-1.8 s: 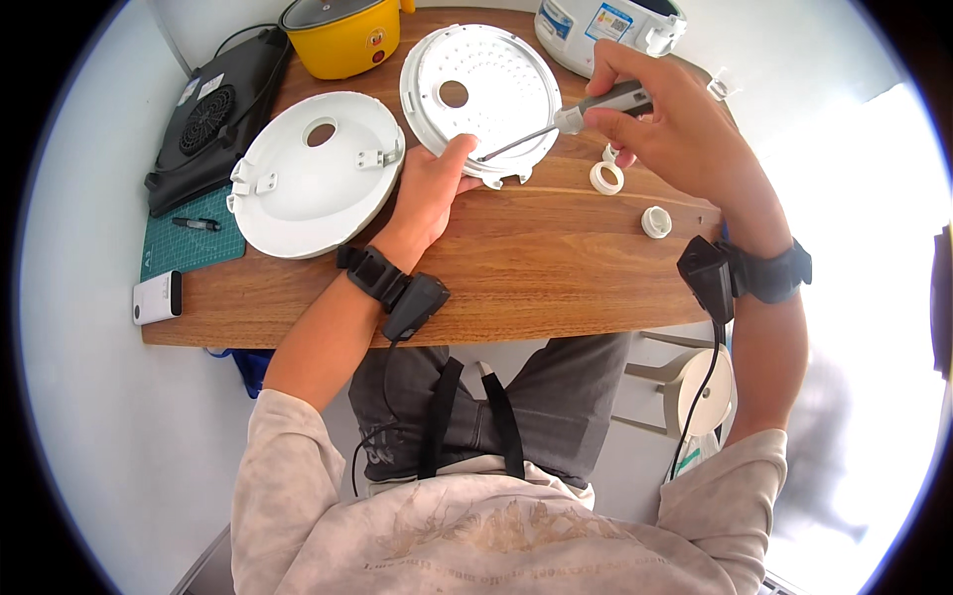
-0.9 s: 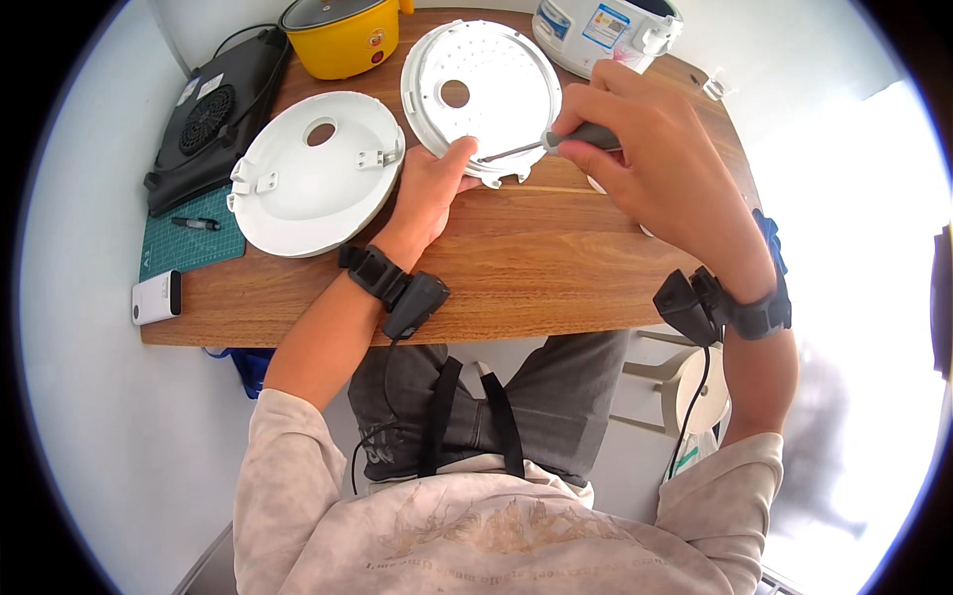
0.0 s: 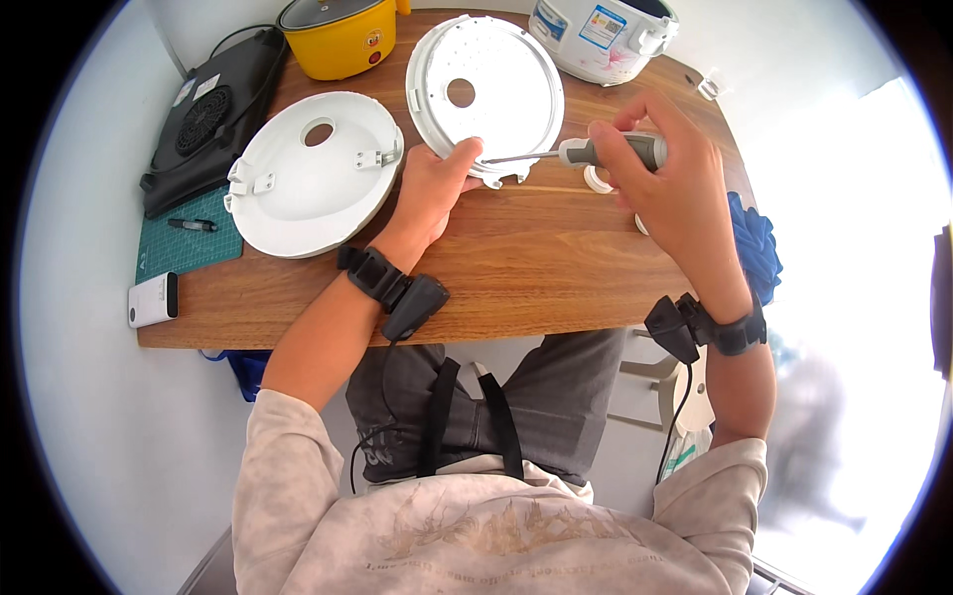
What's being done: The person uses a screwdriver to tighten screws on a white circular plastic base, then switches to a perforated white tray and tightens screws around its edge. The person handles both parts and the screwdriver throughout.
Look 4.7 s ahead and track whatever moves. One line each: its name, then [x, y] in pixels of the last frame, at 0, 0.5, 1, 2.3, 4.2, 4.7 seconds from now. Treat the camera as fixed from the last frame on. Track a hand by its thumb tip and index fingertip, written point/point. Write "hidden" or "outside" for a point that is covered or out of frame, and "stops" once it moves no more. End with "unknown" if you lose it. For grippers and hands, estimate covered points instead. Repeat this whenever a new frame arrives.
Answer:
gray-handled screwdriver: [573, 152] [572, 158] [575, 155] [574, 148] [580, 214] [578, 219]
right hand: [590, 138]/[619, 135] [596, 166]/[617, 140] [591, 150]/[606, 149] [593, 158]/[585, 136] [597, 207]/[586, 237] [597, 212]/[582, 240]

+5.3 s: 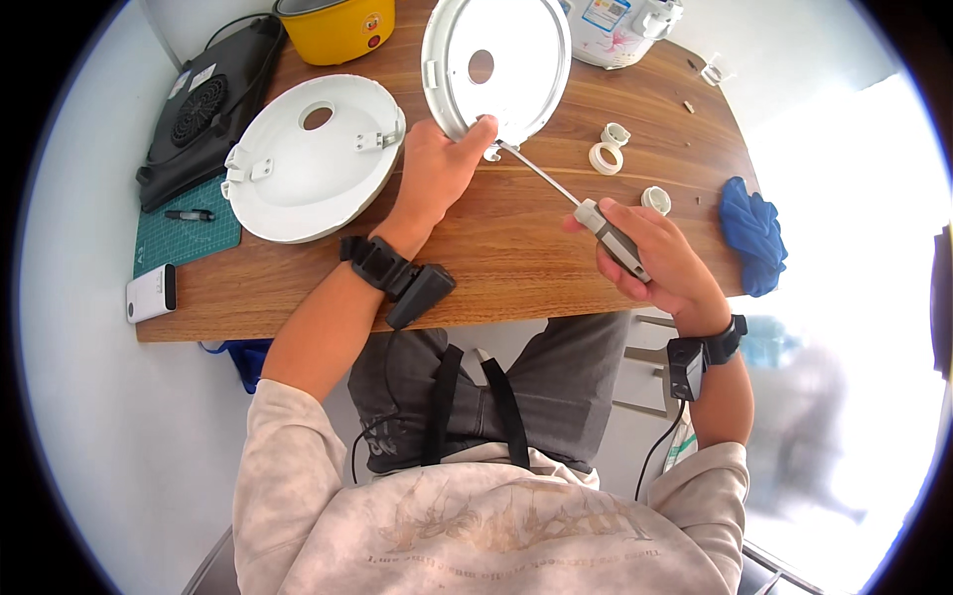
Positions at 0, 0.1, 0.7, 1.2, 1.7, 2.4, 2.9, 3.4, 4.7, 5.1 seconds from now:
perforated round white tray: [496, 68] [500, 65] [516, 63] [480, 49] [496, 53] [491, 54] [486, 59] [505, 68] [491, 54] [490, 52]
gray-handled screwdriver: [584, 210] [583, 208] [588, 214] [612, 210] [578, 217] [571, 217] [578, 204] [590, 186] [538, 133] [534, 118]
left hand: [489, 121]/[488, 136] [490, 120]/[488, 136] [495, 120]/[492, 132] [473, 96]/[474, 94] [486, 104]/[487, 104] [485, 106]/[480, 100] [482, 112]/[475, 104] [487, 116]/[490, 123] [495, 104]/[497, 126] [493, 104]/[495, 122]
right hand: [607, 197]/[573, 232] [607, 197]/[570, 231] [609, 200]/[575, 236] [635, 208]/[596, 233] [604, 212]/[565, 233] [597, 209]/[557, 233] [590, 198]/[575, 223] [597, 204]/[599, 179] [498, 129]/[501, 153] [492, 120]/[498, 138]

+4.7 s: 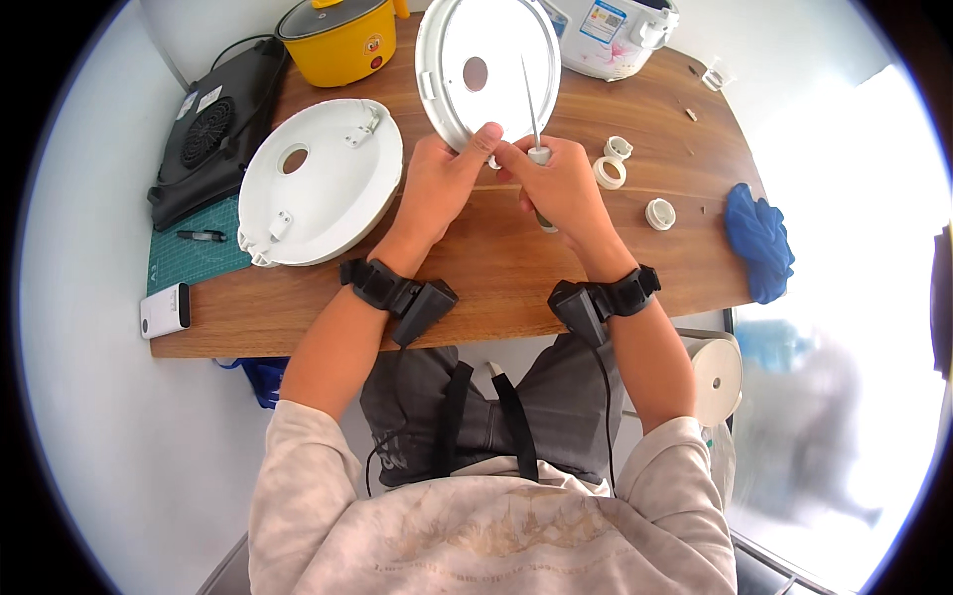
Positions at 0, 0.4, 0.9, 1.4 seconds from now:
perforated round white tray: [488, 73] [487, 71] [471, 77] [477, 97]
gray-handled screwdriver: [539, 150] [534, 136] [513, 126] [662, 228]
left hand: [495, 124]/[498, 145] [493, 124]/[496, 140] [482, 118]/[497, 132] [476, 111]/[484, 113]
right hand: [499, 148]/[504, 171] [492, 139]/[500, 156] [489, 135]/[500, 142] [627, 221]/[626, 217]

